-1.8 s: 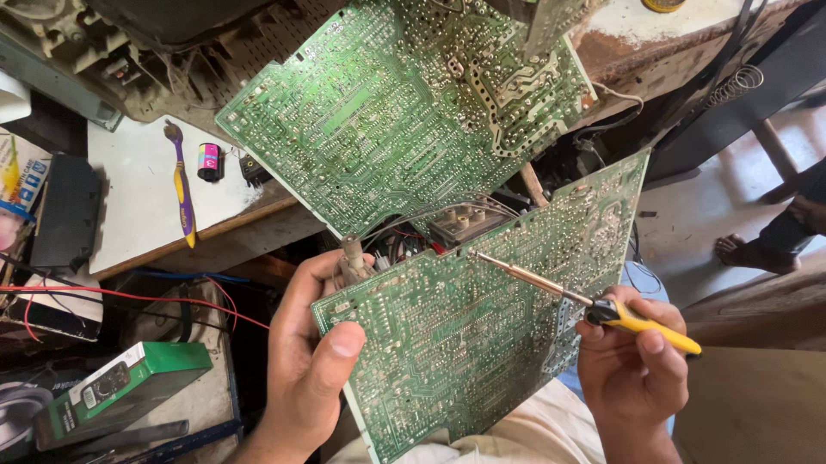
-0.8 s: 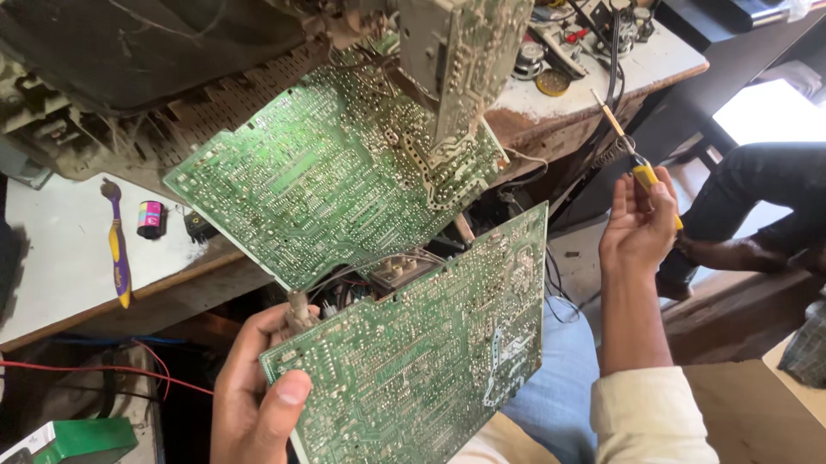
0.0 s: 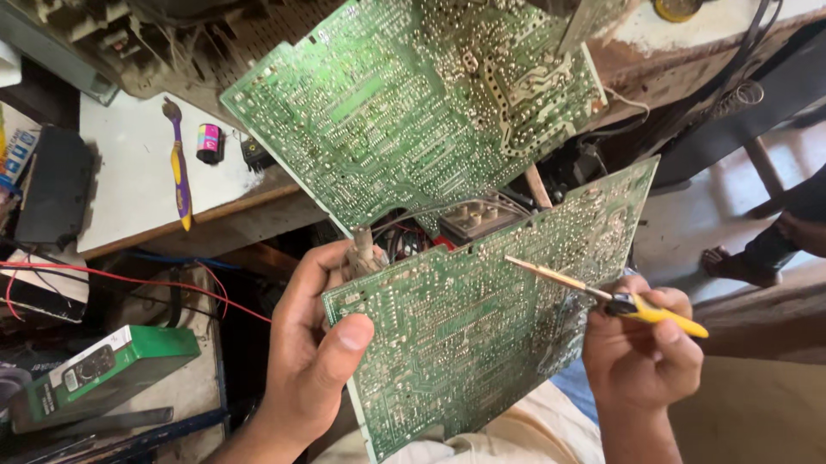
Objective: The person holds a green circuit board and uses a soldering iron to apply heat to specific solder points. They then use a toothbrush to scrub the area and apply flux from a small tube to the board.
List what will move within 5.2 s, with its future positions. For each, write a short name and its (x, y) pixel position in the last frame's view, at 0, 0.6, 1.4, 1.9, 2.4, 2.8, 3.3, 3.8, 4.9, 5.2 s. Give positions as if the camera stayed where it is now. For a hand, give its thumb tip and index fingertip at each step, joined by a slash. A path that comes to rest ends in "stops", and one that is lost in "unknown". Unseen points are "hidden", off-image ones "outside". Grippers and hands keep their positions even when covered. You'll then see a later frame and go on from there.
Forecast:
yellow-handled soldering iron: (613, 300) (596, 301) (592, 299) (592, 298) (591, 300) (715, 239) (758, 120) (611, 327) (590, 319) (587, 315)
right hand: (672, 331)/(652, 311) (653, 327)/(635, 313) (645, 332)/(635, 313) (649, 326)/(633, 310) (644, 330)/(632, 311) (751, 279)/(746, 255) (779, 159)/(786, 136) (678, 366)/(664, 342) (638, 363)/(637, 341) (634, 353)/(629, 334)

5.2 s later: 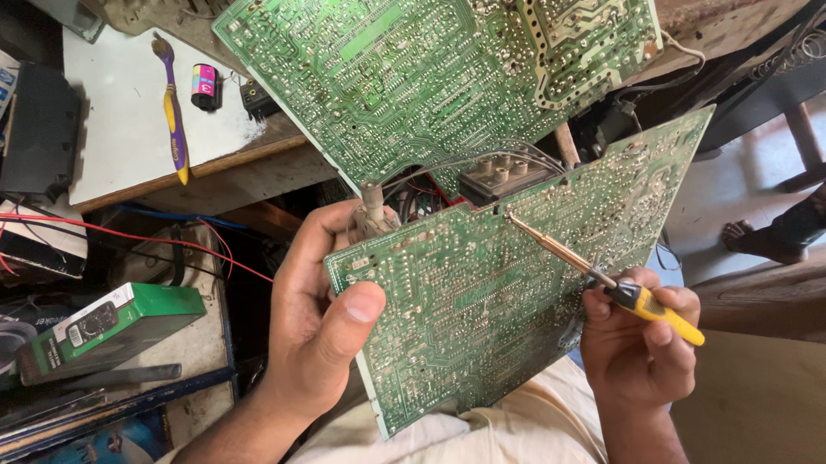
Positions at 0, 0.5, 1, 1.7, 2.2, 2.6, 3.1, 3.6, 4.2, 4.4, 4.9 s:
yellow-handled soldering iron: (614, 286) (608, 285) (606, 289) (636, 284) outside outside (662, 275) (648, 271) (650, 273) (650, 272) (644, 267)
right hand: (664, 328)/(661, 308) (666, 323)/(648, 299) (656, 331)/(653, 306) (684, 326)/(675, 302) outside outside (723, 326)/(714, 295) (711, 316)/(694, 288) (713, 316)/(695, 289) (711, 317)/(694, 288) (702, 303)/(678, 278)

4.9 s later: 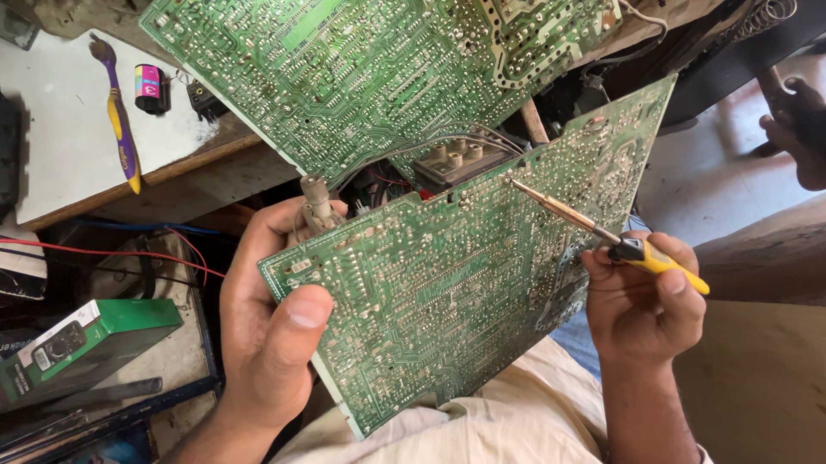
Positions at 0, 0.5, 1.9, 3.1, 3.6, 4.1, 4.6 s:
yellow-handled soldering iron: (618, 244) (615, 240) (680, 233) (662, 220) (625, 227) (617, 227) (613, 226)
left hand: (314, 294)/(327, 209) (312, 290)/(327, 210) (316, 277)/(322, 204) (296, 280)/(318, 206) (297, 282)/(320, 204) (296, 278)/(316, 206) (288, 286)/(311, 208)
right hand: (677, 276)/(653, 252) (675, 270)/(644, 246) (740, 263)/(714, 233) (724, 258)/(704, 229) (690, 261)/(669, 227) (682, 258)/(663, 227) (677, 260)/(653, 228)

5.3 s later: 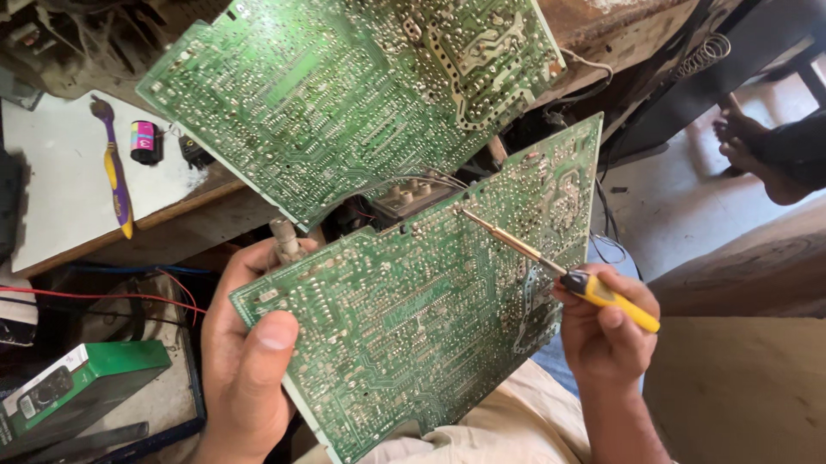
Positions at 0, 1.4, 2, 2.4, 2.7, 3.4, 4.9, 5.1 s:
green circuit board with tuner and AV jacks: (429, 291) (436, 284) (438, 283) (432, 286) (436, 277) (431, 289) (438, 279) (441, 277)
yellow-handled soldering iron: (568, 276) (571, 277) (572, 277) (702, 121) (698, 65) (624, 283) (607, 251) (605, 256)
left hand: (281, 314)/(301, 252) (298, 305)/(313, 245) (308, 293)/(315, 243) (296, 294)/(303, 239) (298, 288)/(305, 236) (289, 308)/(306, 243) (299, 271)/(323, 208) (318, 238)/(331, 194)
right hand: (619, 315)/(605, 280) (623, 310)/(603, 277) (622, 307)/(605, 276) (742, 164)/(737, 133) (729, 92)/(725, 72) (689, 322)/(678, 309) (656, 290)/(646, 272) (657, 297)/(646, 278)

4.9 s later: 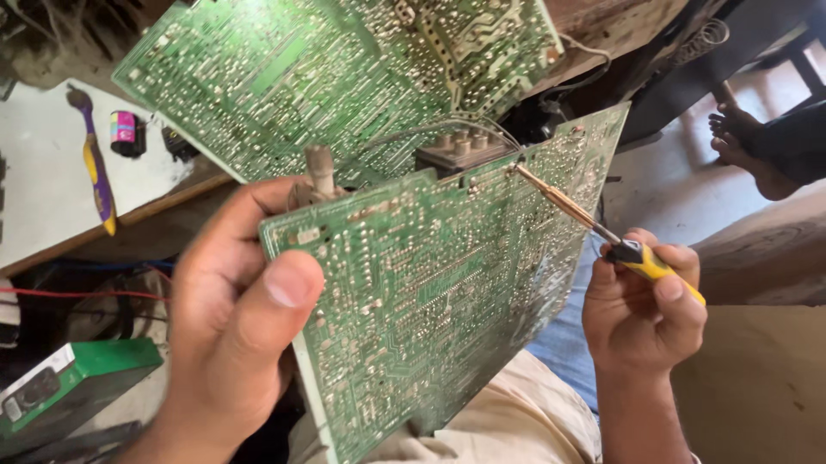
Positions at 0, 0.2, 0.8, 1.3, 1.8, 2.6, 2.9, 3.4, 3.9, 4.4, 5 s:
green circuit board with tuner and AV jacks: (445, 277) (440, 275) (452, 280) (449, 279) (441, 290) (446, 301) (454, 303) (450, 303) (454, 302) (448, 304) (442, 294)
yellow-handled soldering iron: (618, 244) (617, 249) (605, 242) (604, 243) (741, 154) (774, 110) (631, 265) (617, 263) (614, 264) (610, 265) (751, 130)
left hand: (297, 272)/(323, 201) (317, 235)/(331, 186) (351, 283)/(372, 202) (348, 285)/(367, 204) (312, 293)/(337, 214) (297, 320)/(340, 237) (306, 318)/(346, 242) (288, 338)/(332, 248) (289, 335)/(340, 247) (278, 345)/(337, 252) (291, 309)/(335, 235)
right hand: (669, 285)/(660, 266) (671, 291)/(659, 272) (652, 269)/(639, 248) (654, 270)/(641, 249) (772, 196)/(772, 172) (789, 161)/(798, 141) (679, 304)/(676, 284) (666, 304)/(658, 283) (661, 299)/(651, 279) (662, 302)/(649, 284) (787, 173)/(788, 145)

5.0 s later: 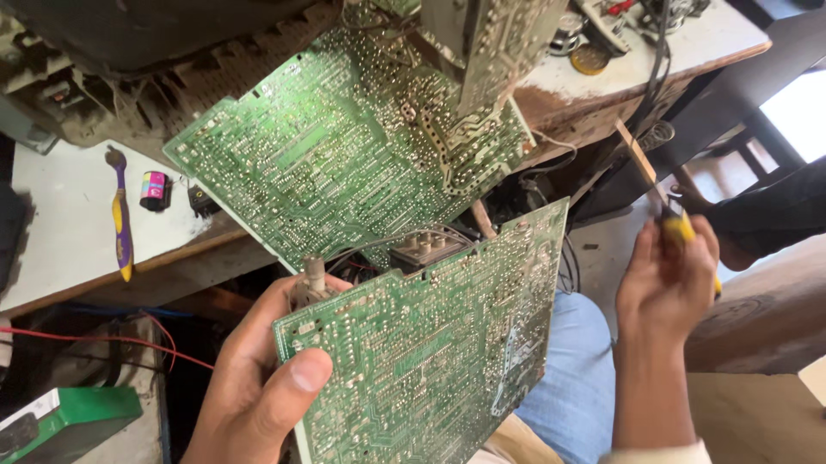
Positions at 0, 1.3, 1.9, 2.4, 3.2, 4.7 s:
green circuit board with tuner and AV jacks: (429, 345) (479, 313) (467, 332) (455, 324) stops
yellow-handled soldering iron: (669, 213) (649, 309) (721, 323) (509, 335) (507, 328) (534, 334)
purple and yellow toothbrush: (120, 214) (120, 214) (120, 214) (120, 214) (111, 228) (303, 306)
left hand: (315, 350)/(343, 292) (298, 309)/(344, 301) (301, 317)/(317, 307) (102, 230)/(65, 212) (62, 230)/(66, 239) (270, 325)/(278, 323)
right hand: (698, 247)/(696, 225) (653, 293)/(672, 266) (683, 350)/(712, 325) (556, 365)/(559, 343) (549, 363)/(552, 348) (576, 376)/(578, 349)

